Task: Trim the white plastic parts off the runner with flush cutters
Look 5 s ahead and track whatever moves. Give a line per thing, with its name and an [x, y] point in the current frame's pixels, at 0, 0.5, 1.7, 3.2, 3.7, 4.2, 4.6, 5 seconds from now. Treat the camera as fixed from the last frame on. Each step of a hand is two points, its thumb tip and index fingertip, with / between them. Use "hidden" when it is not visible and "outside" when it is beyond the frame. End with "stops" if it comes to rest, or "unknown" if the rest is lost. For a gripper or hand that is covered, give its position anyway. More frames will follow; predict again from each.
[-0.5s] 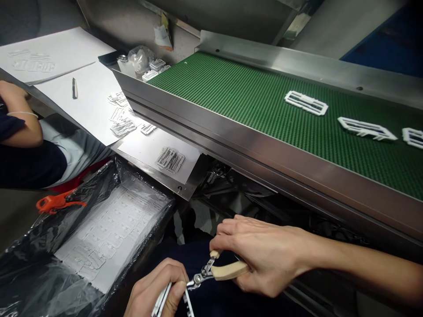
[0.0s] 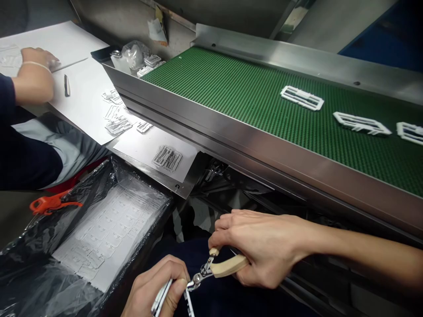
flush cutters with beige handles: [214, 268] [215, 271] [217, 278] [228, 265] [228, 257] [212, 254] [231, 229] [230, 244]
stack of white plastic frames: hidden [171, 296] [176, 302] hidden hidden hidden [198, 281] [196, 281]
right hand: [243, 276]/[219, 261] [246, 280]/[224, 264] [248, 279]/[246, 277] [237, 287]/[231, 258] [237, 275]/[234, 255] [212, 268]/[211, 251] [227, 238]/[231, 232] [226, 262]/[227, 249]

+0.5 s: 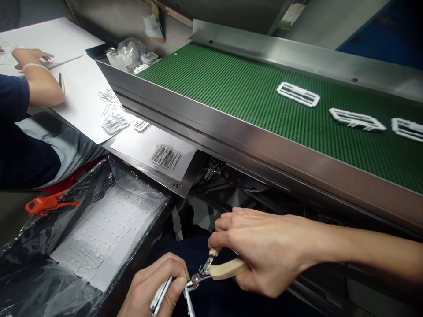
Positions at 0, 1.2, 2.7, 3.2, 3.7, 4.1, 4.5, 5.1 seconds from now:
flush cutters with beige handles: [213, 269] [214, 277] [225, 263] [226, 255] [210, 253] [228, 227] [228, 242] [212, 252]
stack of white plastic frames: [168, 296] [173, 301] hidden hidden hidden [196, 279] [194, 280] [188, 274]
left hand: [183, 277]/[186, 293] [188, 283]/[193, 299] unknown
right hand: [244, 278]/[222, 262] [245, 277]/[243, 275] [235, 285]/[229, 256] [234, 273]/[232, 253] [209, 266]/[209, 250] [225, 236]/[228, 230] [224, 261]/[225, 248] [208, 283]/[211, 264]

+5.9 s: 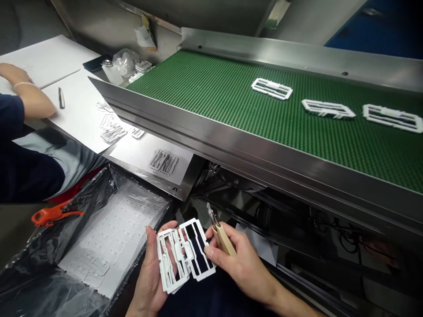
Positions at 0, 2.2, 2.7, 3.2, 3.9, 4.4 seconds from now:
flush cutters with beige handles: [220, 232] [205, 220] [194, 252] [200, 265] [210, 259] [210, 257]
stack of white plastic frames: [180, 257] hidden [130, 279] [131, 293] [140, 286] [148, 283]
white plastic frame part: [272, 89] [182, 254] [169, 290] [176, 307] [180, 303] [186, 303]
right hand: [206, 246]/[207, 240] [192, 265]/[196, 236] [177, 291]/[186, 270] [185, 306]/[192, 287] [203, 291]/[201, 284] [207, 289]/[204, 279]

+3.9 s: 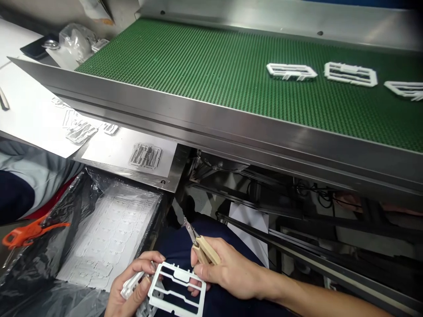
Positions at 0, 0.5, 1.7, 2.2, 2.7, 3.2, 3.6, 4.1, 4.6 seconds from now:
flush cutters with beige handles: [201, 244] [201, 241] [202, 254] [204, 265] [207, 268] [211, 250] [190, 252] [187, 241] [196, 205]
stack of white plastic frames: [133, 284] [140, 280] [147, 286] [149, 288] [157, 290] [158, 283] [160, 277] [166, 279] [166, 291]
white plastic frame part: [177, 290] [183, 288] [183, 294] [185, 302] [190, 304] [189, 298] [186, 275] [186, 275] [180, 278]
left hand: [150, 272]/[152, 275] [159, 265]/[158, 277] [172, 269]/[170, 287] [174, 268]/[169, 290] [184, 269]/[180, 293] [182, 261]/[181, 280] [180, 249]/[180, 262] [177, 262]/[187, 240] [170, 254]/[190, 254]
right hand: [196, 275]/[195, 268] [201, 272]/[197, 264] [209, 269]/[199, 257] [233, 262]/[214, 255] [235, 265]/[227, 253] [240, 248]/[238, 249] outside/[192, 262] [169, 303]/[195, 251] [202, 218]/[198, 214]

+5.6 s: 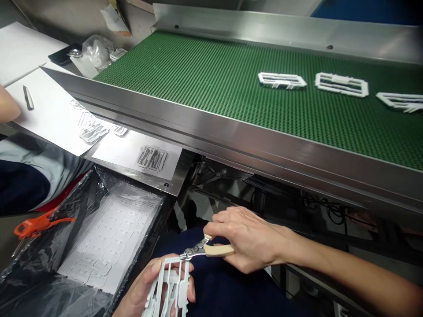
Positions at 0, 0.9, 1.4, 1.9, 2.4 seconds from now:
flush cutters with beige handles: [207, 248] [204, 241] [199, 251] [188, 249] [193, 250]
stack of white plastic frames: [159, 298] [154, 291] [154, 292] [162, 280] [166, 281]
white plastic frame part: [174, 286] [171, 277] [173, 269] [175, 254] [176, 246]
left hand: [165, 257]/[188, 264] [163, 243]/[180, 246] [159, 242]/[174, 234] [163, 235]/[173, 224] [166, 233]/[165, 228]
right hand: [222, 252]/[216, 246] [211, 248]/[221, 249] [205, 263]/[211, 261] [176, 282]/[184, 256] [190, 264]/[194, 249]

